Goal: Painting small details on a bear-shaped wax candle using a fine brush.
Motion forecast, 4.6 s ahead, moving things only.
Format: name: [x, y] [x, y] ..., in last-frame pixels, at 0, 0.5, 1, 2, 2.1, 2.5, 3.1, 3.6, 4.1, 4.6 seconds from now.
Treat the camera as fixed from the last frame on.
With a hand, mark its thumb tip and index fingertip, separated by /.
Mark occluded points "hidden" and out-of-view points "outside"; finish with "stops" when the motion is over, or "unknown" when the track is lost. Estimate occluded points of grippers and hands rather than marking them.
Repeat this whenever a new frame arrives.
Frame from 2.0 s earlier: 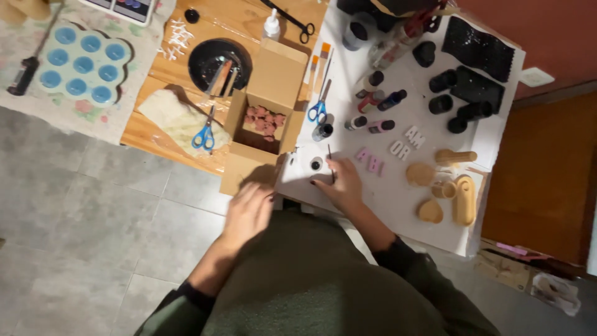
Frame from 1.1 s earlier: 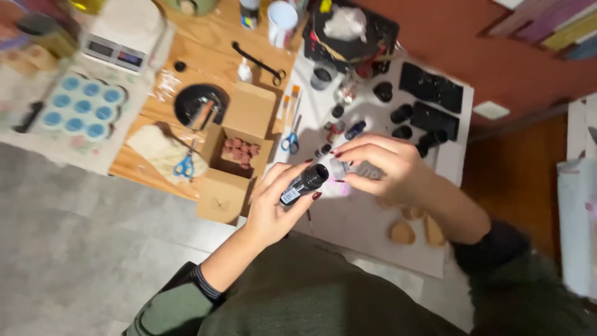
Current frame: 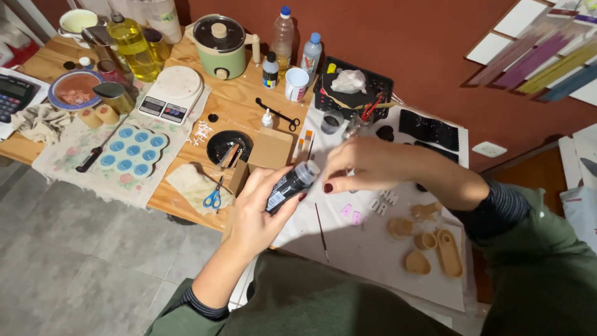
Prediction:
black paint bottle: [286, 189] [290, 185] [280, 186] [277, 198] [295, 175] [284, 216] [287, 241] [277, 193] [281, 179] [278, 189]
translucent paint bottle cap: [308, 171] [313, 170] [294, 166] [279, 172] [307, 149] [298, 156] [288, 164] [281, 170] hidden hidden
left hand: [299, 197]/[290, 171] [302, 194]/[292, 169] [293, 192]/[282, 173] [287, 207]/[292, 191] [262, 204]/[273, 181] [203, 205]/[218, 192] [214, 212]/[227, 203] [267, 205]/[270, 181] [286, 186]/[275, 171] [293, 188]/[285, 174]
right hand: [330, 190]/[311, 175] [318, 184]/[302, 165] [302, 172]/[296, 163] [269, 227]/[286, 164] [275, 219]/[291, 161] [299, 158]/[318, 104] [387, 69]/[388, 42] [275, 190]/[303, 139] [281, 162]/[290, 160] [267, 163]/[284, 167]

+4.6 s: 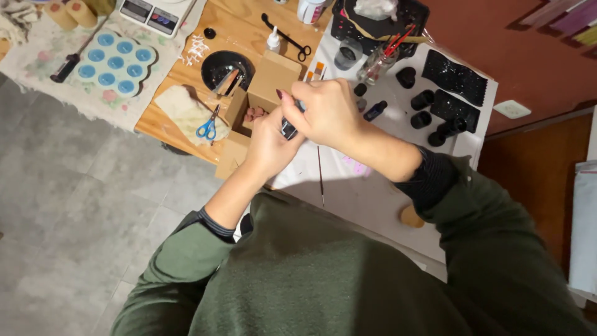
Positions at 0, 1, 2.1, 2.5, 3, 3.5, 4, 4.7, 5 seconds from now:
black paint bottle: [290, 127] [284, 145] [301, 147] [284, 143] [301, 145] [302, 151] [316, 146] [313, 141] [312, 140]
translucent paint bottle cap: hidden [294, 131] [311, 136] [291, 132] [321, 131] [333, 132] [368, 128] [331, 170] [312, 168]
left hand: [309, 128]/[301, 110] [299, 166]/[296, 155] [322, 162]/[315, 156] [305, 157]/[304, 141] [314, 153]/[306, 139] [316, 162]/[311, 148] [327, 152]/[324, 132] [317, 148]/[307, 129] [285, 161]/[284, 154]
right hand: [283, 94]/[302, 101] [303, 163]/[288, 89] outside/[351, 268] [464, 93]/[334, 88] [318, 139]/[331, 130] [337, 146]/[328, 127] [381, 137]/[370, 115] [332, 175]/[334, 160] [312, 170]/[318, 160]

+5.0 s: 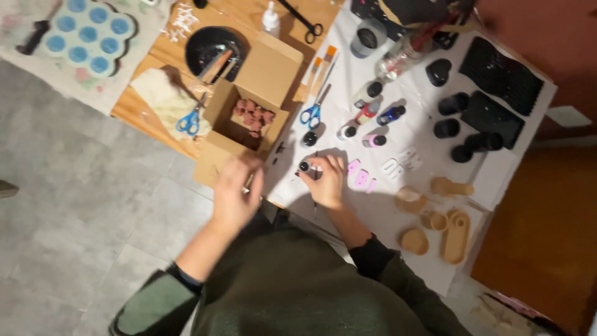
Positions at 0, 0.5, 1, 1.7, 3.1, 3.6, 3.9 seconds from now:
fine dark-handled paintbrush: [315, 191] [311, 169] [315, 171] [366, 227] [324, 172] [323, 160] [322, 159]
left hand: [260, 174]/[258, 166] [240, 104]/[241, 101] [242, 106]/[242, 104] outside [225, 236]/[225, 199] [226, 232]/[223, 201] [224, 233]/[221, 203]
right hand: [301, 172]/[310, 162] [313, 186]/[321, 187] [310, 192]/[318, 193] [361, 226]/[365, 215] [322, 172]/[319, 167] [308, 163]/[311, 160] [307, 163]/[309, 159]

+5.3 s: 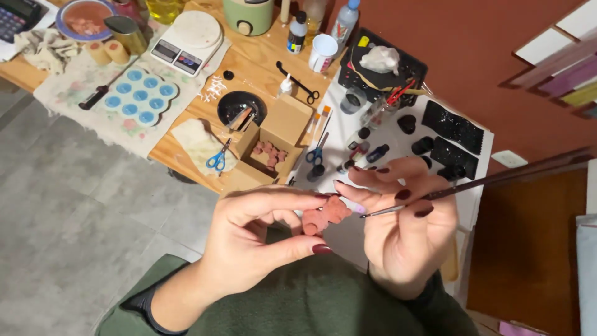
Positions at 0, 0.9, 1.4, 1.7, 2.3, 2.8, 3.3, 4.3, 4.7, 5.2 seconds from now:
fine dark-handled paintbrush: [471, 185] [448, 208] [445, 210] [444, 207] [442, 204] [442, 204] [442, 205] [443, 206] stops
pink bear-shaped candle: [325, 216] [317, 226] [318, 225] [318, 222] stops
left hand: [317, 246]/[319, 203] [318, 259]/[314, 213] stops
right hand: [422, 204]/[395, 200] [398, 221]/[385, 204] [393, 219]/[386, 201] [393, 219]/[387, 200] [394, 214]/[387, 197] [392, 214]/[389, 197] [393, 216]/[390, 196] [393, 216]/[388, 197] [391, 216]/[389, 197] [403, 219]/[393, 201]

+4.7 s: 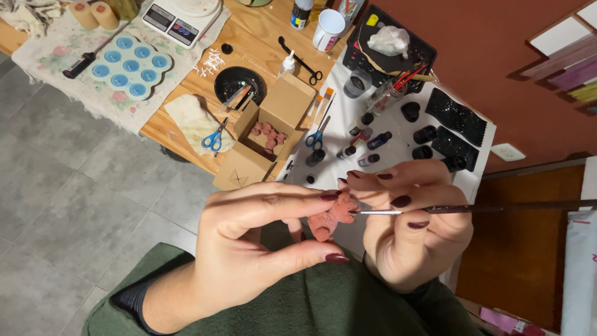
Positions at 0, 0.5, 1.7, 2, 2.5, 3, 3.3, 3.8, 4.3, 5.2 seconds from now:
fine dark-handled paintbrush: [471, 208] [475, 209] [474, 213] [473, 213] [472, 213] [471, 212] [470, 211] [472, 212] [480, 223] [458, 255]
pink bear-shaped candle: [330, 216] [331, 215] [332, 216] [331, 215] [333, 215] [332, 214] [332, 214] [331, 212] [321, 195] [325, 205]
left hand: [332, 254]/[328, 204] [330, 252]/[329, 204] [332, 253]/[326, 203] [334, 253]/[328, 204] [333, 253]/[328, 202] [333, 252]/[327, 201] [333, 252]/[327, 201] [331, 251]/[326, 201] [324, 234]/[312, 183] [320, 244]/[317, 188]
right hand: [413, 215]/[410, 193] [426, 219]/[413, 198] [416, 218]/[407, 196] [416, 217]/[407, 196] [416, 218]/[406, 197] [416, 218]/[406, 197] [417, 216]/[409, 192] [420, 217]/[409, 196] [458, 227]/[433, 207] [417, 252]/[411, 215]

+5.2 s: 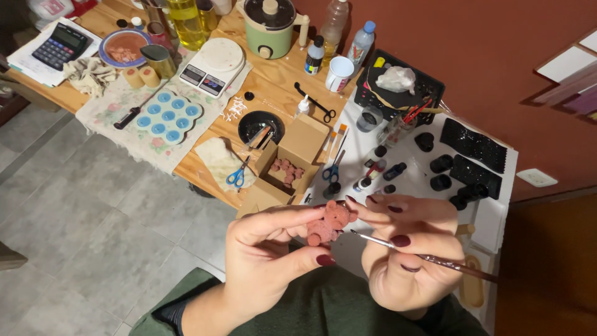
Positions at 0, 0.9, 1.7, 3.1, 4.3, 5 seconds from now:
fine dark-handled paintbrush: [448, 264] [448, 266] [451, 265] [439, 224] [416, 246] [417, 246]
pink bear-shaped candle: [329, 223] [329, 227] [330, 228] [306, 181] [310, 190] [312, 191]
left hand: [326, 259]/[321, 209] [328, 266]/[320, 215] [328, 266]/[321, 217] [312, 210]/[292, 172] [315, 218]/[298, 181] [316, 219]/[299, 182]
right hand: [409, 261]/[405, 230] [401, 259]/[394, 232] [405, 258]/[402, 233] [408, 218]/[396, 203] [363, 220]/[361, 204] [363, 219]/[361, 204]

